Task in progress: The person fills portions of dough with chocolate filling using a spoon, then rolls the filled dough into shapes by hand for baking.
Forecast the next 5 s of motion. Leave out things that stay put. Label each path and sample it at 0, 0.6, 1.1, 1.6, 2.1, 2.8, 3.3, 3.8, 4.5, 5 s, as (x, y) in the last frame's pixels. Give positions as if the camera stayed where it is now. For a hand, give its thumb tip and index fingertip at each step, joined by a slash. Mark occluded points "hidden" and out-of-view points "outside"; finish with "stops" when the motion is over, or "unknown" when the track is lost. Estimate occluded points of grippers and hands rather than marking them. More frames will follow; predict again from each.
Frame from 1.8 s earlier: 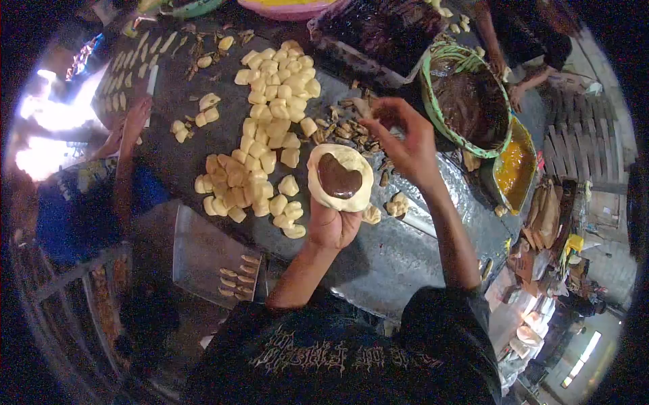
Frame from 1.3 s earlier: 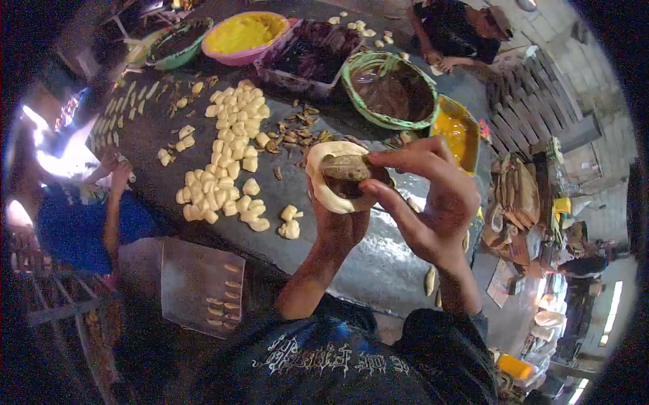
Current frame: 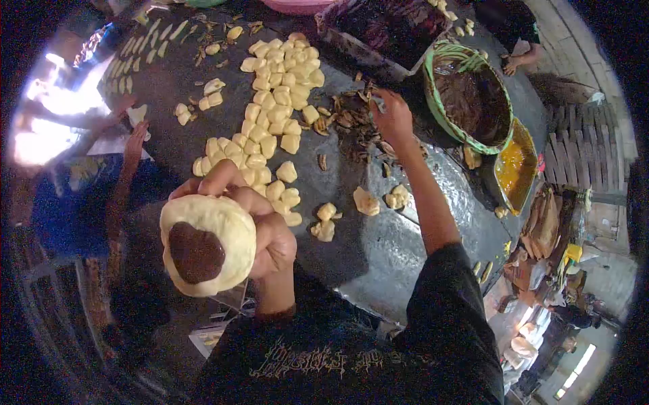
chocolate-filled dough piece: (207, 244) (306, 161) (411, 326) outside outside (459, 264) (403, 276) (406, 274) stops
banana slice: hidden (373, 80) outside outside outside hidden hidden hidden hidden hidden
white rolling pin: hidden (424, 219) (424, 219) (424, 219) (424, 219) (424, 219) (424, 219) (424, 219) (396, 264) (402, 246)
left hand: (185, 240)/(172, 206) (287, 149)/(294, 110) (429, 317)/(432, 264) outside outside (465, 260)/(464, 247) (401, 270)/(401, 261) (401, 269)/(402, 263) (401, 271)/(407, 251) (416, 235)/(421, 211)
right hand: (376, 104)/(375, 94) (385, 98)/(389, 79) outside outside outside (472, 268)/(478, 262) (407, 273)/(422, 262) (430, 257)/(440, 248) (408, 279)/(409, 263) (417, 242)/(433, 222)

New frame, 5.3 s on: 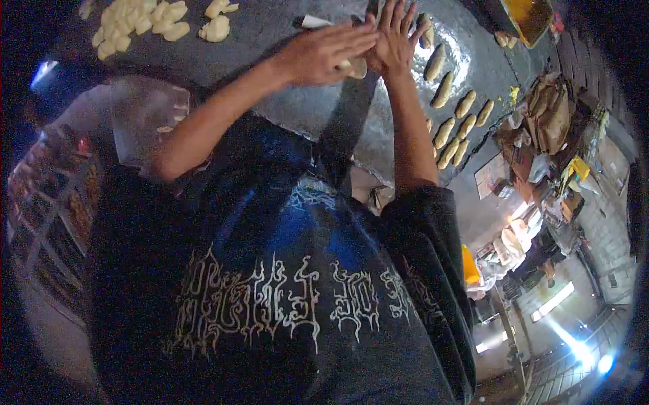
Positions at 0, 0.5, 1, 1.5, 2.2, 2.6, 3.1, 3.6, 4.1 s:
chocolate-filled dough piece: (354, 68) (347, 60) (349, 44) (349, 28) (251, 139) (202, 164) (158, 117) (164, 119) (169, 114)
white rolling pin: (348, 30) (400, 8) stops
shaped dough roll: (421, 136) (421, 136) (421, 136) (421, 136) (423, 142) (376, 120) (159, 105) stops
left hand: (352, 60)/(371, 31) (324, 74)/(341, 58) (328, 71)/(348, 48) (339, 32)/(346, 9) (258, 146)/(256, 139) (200, 170)/(198, 165) (156, 120)/(154, 123) (162, 120)/(155, 124) (168, 118)/(161, 122)
right hand: (368, 18)/outside (340, 93)/(341, 71) (337, 73)/(355, 46) (361, 50)/(370, 33) (406, 148)/(429, 140) (359, 129)/(361, 119) (155, 118)/(150, 111) (160, 114)/(155, 106) (159, 117)/(148, 110)

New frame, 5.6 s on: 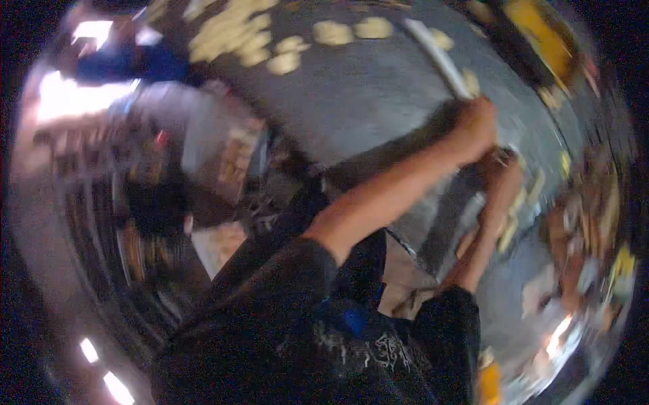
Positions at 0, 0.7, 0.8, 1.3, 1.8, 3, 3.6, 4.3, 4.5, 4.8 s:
shaped dough roll: hidden (232, 146) (231, 140) (235, 116) hidden hidden (236, 118) stops
shaped dough roll: hidden (241, 145) (243, 133) (233, 107) (228, 112) stops
left hand: (487, 125)/(485, 123) (226, 143)/(224, 143) (225, 136)/(222, 138) (233, 116)/(228, 117) (232, 131)/(225, 135) (229, 155)/(223, 161) (228, 156)/(222, 160) (285, 134)/(287, 127) (441, 204)/(445, 175) (489, 227)/(486, 199)
right hand: (492, 153)/(498, 156) (230, 143)/(233, 138) (231, 132)/(235, 128) (221, 110)/(226, 106) (220, 121)/(214, 111) (224, 152)/(223, 144) (223, 150)/(221, 137) (378, 181)/(378, 168) (526, 271)/(535, 268) (518, 259)/(527, 257)

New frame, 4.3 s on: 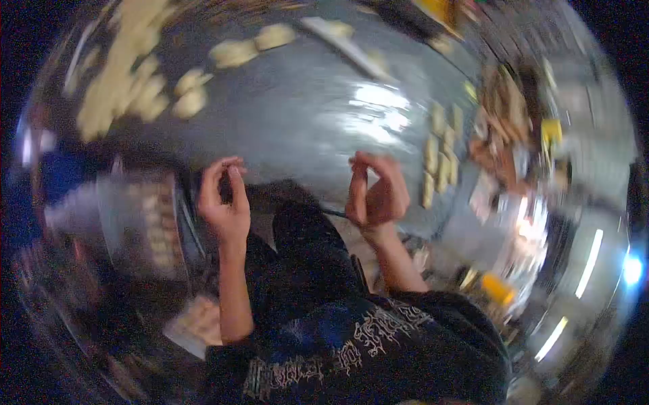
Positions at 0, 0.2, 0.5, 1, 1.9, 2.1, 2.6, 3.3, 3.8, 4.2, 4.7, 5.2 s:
shaped dough roll: (432, 154) (432, 154) (432, 154) (385, 136) (130, 215) stops
shaped dough roll: hidden (450, 142) (450, 142) (435, 129) (128, 203) stops
shaped dough roll: (428, 190) (428, 190) (428, 190) (428, 190) (428, 190) (428, 190) (428, 190) (428, 190) (431, 181) (362, 170) (141, 253) (134, 249)
shaped dough roll: (443, 172) (443, 172) (443, 172) (443, 172) (443, 172) (443, 172) (443, 172) (443, 172) (446, 169) (423, 164) (136, 225) (131, 235)
left hand: (236, 166)/(234, 159) (398, 166)/(391, 142) (436, 166)/(422, 146) (378, 136)/(380, 134) (128, 214)/(128, 220) (133, 220)/(132, 228) (143, 216)/(142, 222) (299, 158)/(288, 138) (432, 200)/(429, 189) (362, 183)/(363, 177) (140, 252)/(143, 254) (134, 248)/(134, 253)
right hand: (363, 166)/(363, 154) (487, 179)/(492, 174) (473, 176)/(478, 171) (427, 150)/(430, 134) (128, 213)/(121, 204) (140, 211)/(130, 201) (145, 211)/(141, 195) (340, 177)/(349, 157) (446, 174)/(454, 171) (423, 164)/(415, 156) (127, 233)/(131, 225) (133, 243)/(125, 233)

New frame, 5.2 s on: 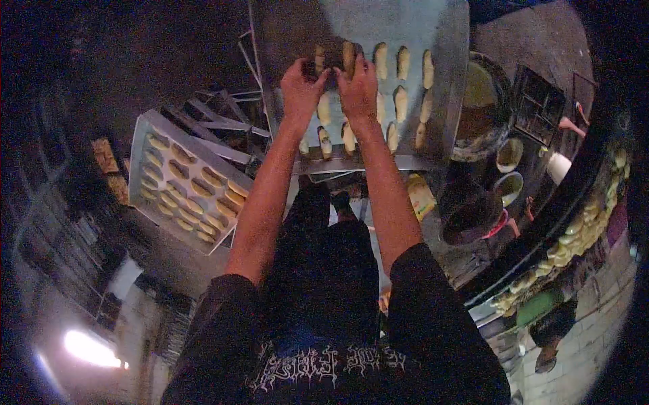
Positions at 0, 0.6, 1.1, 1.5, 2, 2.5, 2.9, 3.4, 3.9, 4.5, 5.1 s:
shaped dough roll: (437, 339) (437, 339) (437, 339) (439, 338) (425, 346) (307, 200) (292, 75) stops
shaped dough roll: (412, 347) (412, 347) (412, 347) (414, 345) (404, 348) (406, 313) (348, 239) (286, 15) (290, 28) stops
shaped dough roll: (434, 342) (434, 342) (434, 342) (434, 342) (434, 342) hidden hidden hidden hidden hidden (464, 344)
left hand: (328, 72)/(311, 61) (421, 224)/(430, 217) (417, 356)/(428, 352) (431, 342)/(440, 339) (424, 359)/(429, 347) (319, 230)/(308, 211) (295, 85)/(282, 76) (288, 144)/(269, 116) (301, 193)/(294, 177) (383, 261)/(388, 251) (365, 246)/(364, 233)
right hand: (339, 69)/(358, 49) (440, 284)/(451, 277) (414, 370)/(417, 371) (412, 353)/(414, 354) (409, 360)/(413, 352) (402, 341)/(411, 324) (346, 256)/(350, 237) (262, 37)/(278, 13) (361, 205)/(375, 187) (447, 346)/(453, 351) (453, 345)/(457, 338)

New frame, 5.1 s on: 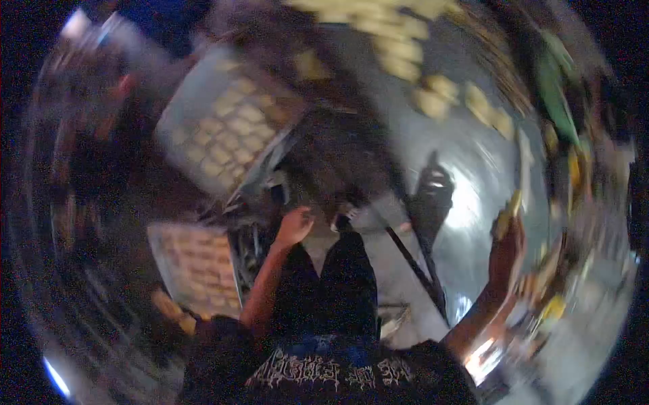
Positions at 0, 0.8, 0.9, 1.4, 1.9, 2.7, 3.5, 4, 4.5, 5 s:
shaped dough roll: (510, 211) (189, 117) (189, 117) (189, 117) (189, 117) (189, 117) (189, 117) (189, 117) (189, 117) hidden
shaped dough roll: (527, 194) (527, 194) (527, 194) (527, 194) (527, 194) hidden (204, 105) (208, 100) (208, 100) hidden
left hand: (312, 219)/(306, 210) (239, 260)/(241, 259) (239, 258)/(239, 257) (285, 256)/(263, 245) (306, 248)/(284, 234) (283, 238)/(262, 228) (248, 235)/(240, 228) (207, 179)/(205, 172) (185, 120)/(177, 115) (213, 169)/(210, 159)
right hand: (496, 227)/(495, 215) (180, 131)/(182, 119) (187, 129)/(188, 117) (287, 179)/(290, 165) (529, 190)/(541, 187) (486, 157)/(488, 137) (182, 114)/(186, 103) (212, 142)/(213, 130) (281, 201)/(283, 193) (349, 239)/(349, 229)

